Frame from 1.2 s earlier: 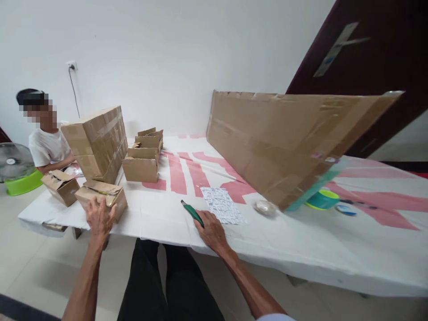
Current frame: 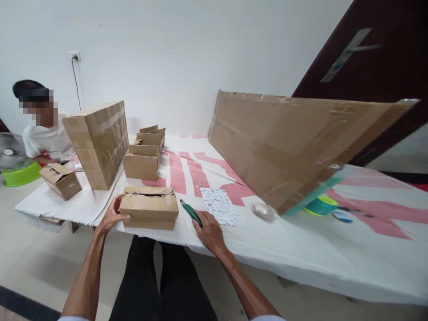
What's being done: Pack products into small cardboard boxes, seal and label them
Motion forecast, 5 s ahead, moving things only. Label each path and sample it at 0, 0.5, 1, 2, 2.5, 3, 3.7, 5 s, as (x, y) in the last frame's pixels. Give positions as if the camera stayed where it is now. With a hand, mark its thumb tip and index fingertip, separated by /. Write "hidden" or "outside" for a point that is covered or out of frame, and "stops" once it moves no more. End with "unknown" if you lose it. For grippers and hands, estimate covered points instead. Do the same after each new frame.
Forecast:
small brown cardboard box: (150, 208) (161, 210) (164, 212) (156, 214) (156, 214) (156, 215) (157, 215) (150, 222)
left hand: (131, 215)/(126, 196) (143, 227)/(133, 195) (149, 232)/(134, 197) (138, 230)/(126, 213) (130, 209)/(130, 206) (129, 210)/(132, 200) (132, 214)/(134, 208) (128, 225)/(134, 217)
right hand: (194, 219)/(191, 212) (195, 221)/(192, 213) (196, 222)/(193, 218) (195, 221)/(192, 213) (194, 220)/(191, 212) (194, 219)/(191, 212) (194, 220)/(191, 212) (146, 215)/(141, 207)

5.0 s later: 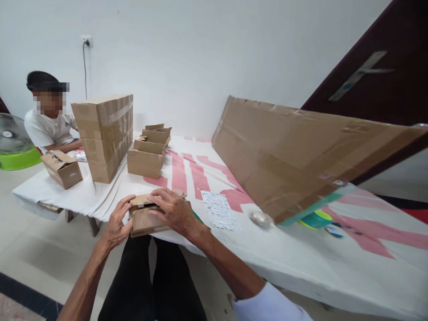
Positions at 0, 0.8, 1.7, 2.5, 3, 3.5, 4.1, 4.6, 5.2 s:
small brown cardboard box: (152, 217) (160, 219) (163, 223) (160, 218) (158, 215) (160, 215) (158, 211) (153, 209) (153, 208)
left hand: (130, 218)/(137, 211) (132, 223)/(142, 212) (131, 229)/(143, 221) unknown
right hand: (150, 210)/(145, 201) (148, 193)/(149, 200) (212, 200)/(206, 204) (268, 206)/(263, 208) (259, 216)/(256, 217) (257, 212)/(260, 216) (242, 200)/(241, 199) (176, 214)/(174, 202) (178, 209)/(176, 203)

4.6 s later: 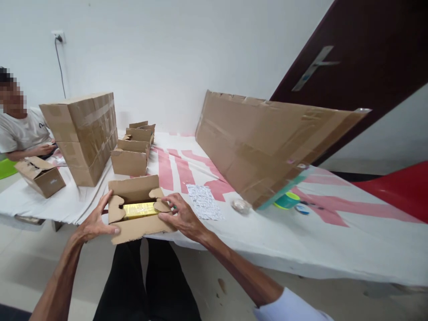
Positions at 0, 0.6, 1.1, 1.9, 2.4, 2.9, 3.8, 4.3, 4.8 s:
yellow snack box: (140, 210) (140, 210) (140, 210) (140, 210) (138, 211) (142, 181) (129, 174) (131, 177) (131, 178)
left hand: (120, 228)/(113, 190) (122, 228)/(113, 188) (121, 228)/(111, 188) (122, 231)/(112, 190) (123, 231)/(114, 190) (123, 213)/(112, 180) (119, 180)/(115, 178) (125, 183)/(119, 183) (124, 183)/(119, 182)
right hand: (161, 214)/(158, 202) (161, 209)/(160, 203) (157, 207)/(160, 197) (172, 195)/(164, 187) (145, 214)/(138, 206) (153, 178)/(143, 167) (150, 174)/(144, 165) (147, 177)/(142, 172) (146, 176)/(142, 173)

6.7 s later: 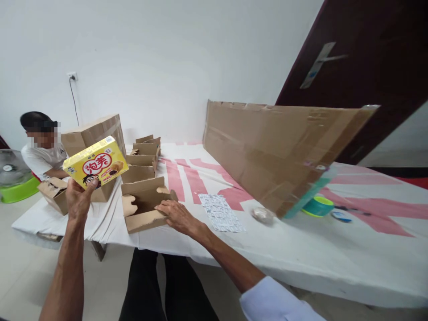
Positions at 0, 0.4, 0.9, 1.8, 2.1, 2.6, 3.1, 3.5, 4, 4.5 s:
small brown cardboard box: (147, 206) (159, 220) (160, 218) (166, 225) (164, 223) (143, 195) (137, 190) (137, 187) (139, 184) (142, 173)
yellow snack box: (96, 164) (97, 169) (115, 187) (138, 184) (137, 185) hidden hidden hidden hidden hidden
left hand: (99, 178)/(87, 174) (100, 182)/(89, 177) (115, 197)/(105, 194) (135, 188)/(129, 184) (131, 188)/(127, 187) (108, 217)/(105, 218) (139, 211)/(138, 214) (145, 206)/(143, 209) (147, 195)/(145, 200) (151, 182)/(148, 187)
right hand: (165, 216)/(155, 212) (181, 230)/(166, 225) (181, 228)/(171, 219) (185, 242)/(182, 229) (181, 237)/(178, 227) (150, 207)/(152, 205) (168, 210)/(165, 204) (198, 229)/(196, 222) stops

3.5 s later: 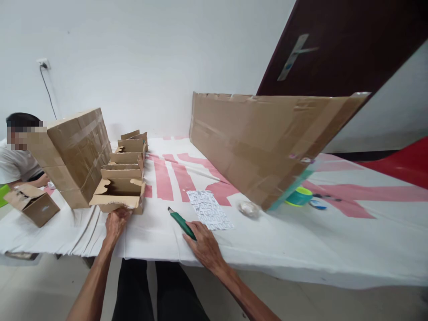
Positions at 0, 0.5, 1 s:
small brown cardboard box: (120, 192) (123, 187) (127, 174)
left hand: (130, 211)/(129, 215) (132, 199)/(131, 204) (137, 183)/(134, 188)

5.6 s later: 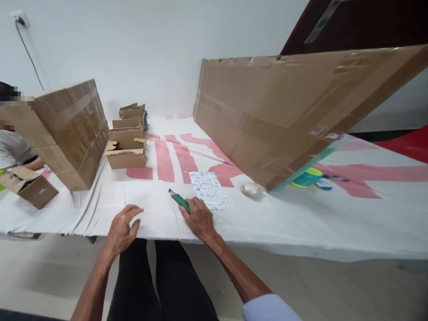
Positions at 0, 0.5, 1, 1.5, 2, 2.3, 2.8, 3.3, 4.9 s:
left hand: (137, 219)/(146, 211) (136, 172)/(137, 161) (136, 172)/(140, 160) (144, 211)/(148, 210) (143, 230)/(147, 227) (145, 239)/(149, 236) (145, 243)/(150, 243) (148, 267)/(148, 279) unknown
right hand: (182, 205)/(184, 205) (183, 204)/(184, 204) (182, 203)/(184, 204) (181, 203)/(182, 204) (180, 203)/(183, 202) (179, 204)/(178, 199) (180, 205)/(175, 197) (181, 209)/(177, 202) (181, 213)/(179, 206)

